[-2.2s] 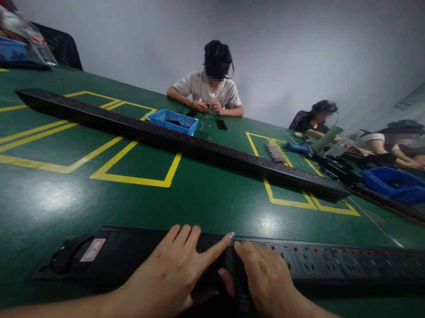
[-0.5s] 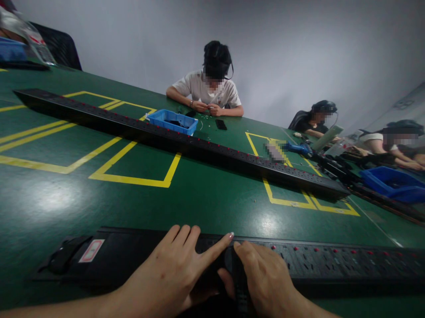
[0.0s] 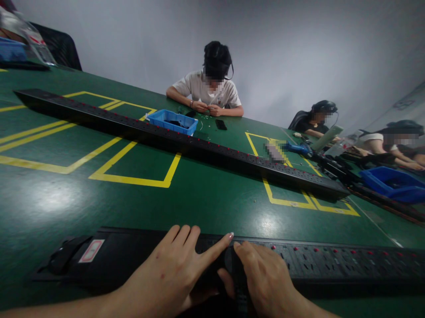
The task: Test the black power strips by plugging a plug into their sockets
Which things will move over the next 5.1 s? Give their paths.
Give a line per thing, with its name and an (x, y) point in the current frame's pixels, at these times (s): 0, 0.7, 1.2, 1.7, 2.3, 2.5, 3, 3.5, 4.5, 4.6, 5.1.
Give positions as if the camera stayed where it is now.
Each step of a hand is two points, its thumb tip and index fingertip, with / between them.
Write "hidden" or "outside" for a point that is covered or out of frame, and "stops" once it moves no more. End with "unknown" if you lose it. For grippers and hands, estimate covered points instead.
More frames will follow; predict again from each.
black plug with cord: (233, 261) (233, 261) (233, 261) (233, 261) (234, 261) (233, 261) (233, 261) (234, 261) (233, 261) (234, 262) (275, 230)
left hand: (207, 273)/(232, 233) (207, 272)/(231, 233) (207, 275)/(231, 234) (206, 272)/(231, 232) (208, 273)/(232, 233) (207, 273)/(232, 234) (209, 275)/(232, 234) (207, 273)/(232, 234) (208, 274)/(232, 233) (208, 276)/(232, 233) (205, 292)/(212, 215)
right hand: (231, 267)/(232, 247) (230, 265)/(232, 246) (231, 266)/(232, 246) (230, 265)/(232, 245) (231, 266)/(232, 245) (231, 266)/(232, 245) (229, 266)/(231, 245) (231, 265)/(232, 245) (228, 268)/(230, 251) (230, 268)/(234, 253) (263, 232)/(268, 217)

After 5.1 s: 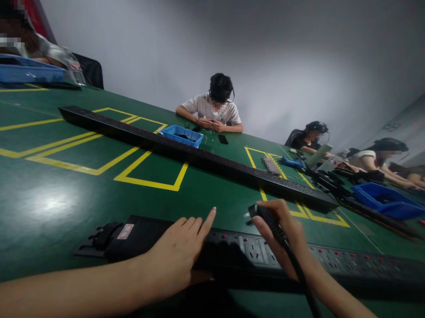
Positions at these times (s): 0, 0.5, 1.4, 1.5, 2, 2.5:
black plug with cord: (263, 217) (212, 229) (206, 244) stops
left hand: (210, 272)/(217, 210) (200, 267)/(197, 219) (197, 261)/(206, 216) stops
right hand: (254, 218)/(259, 209) (206, 233)/(211, 224) (205, 249)/(207, 233) (207, 248)/(208, 233) stops

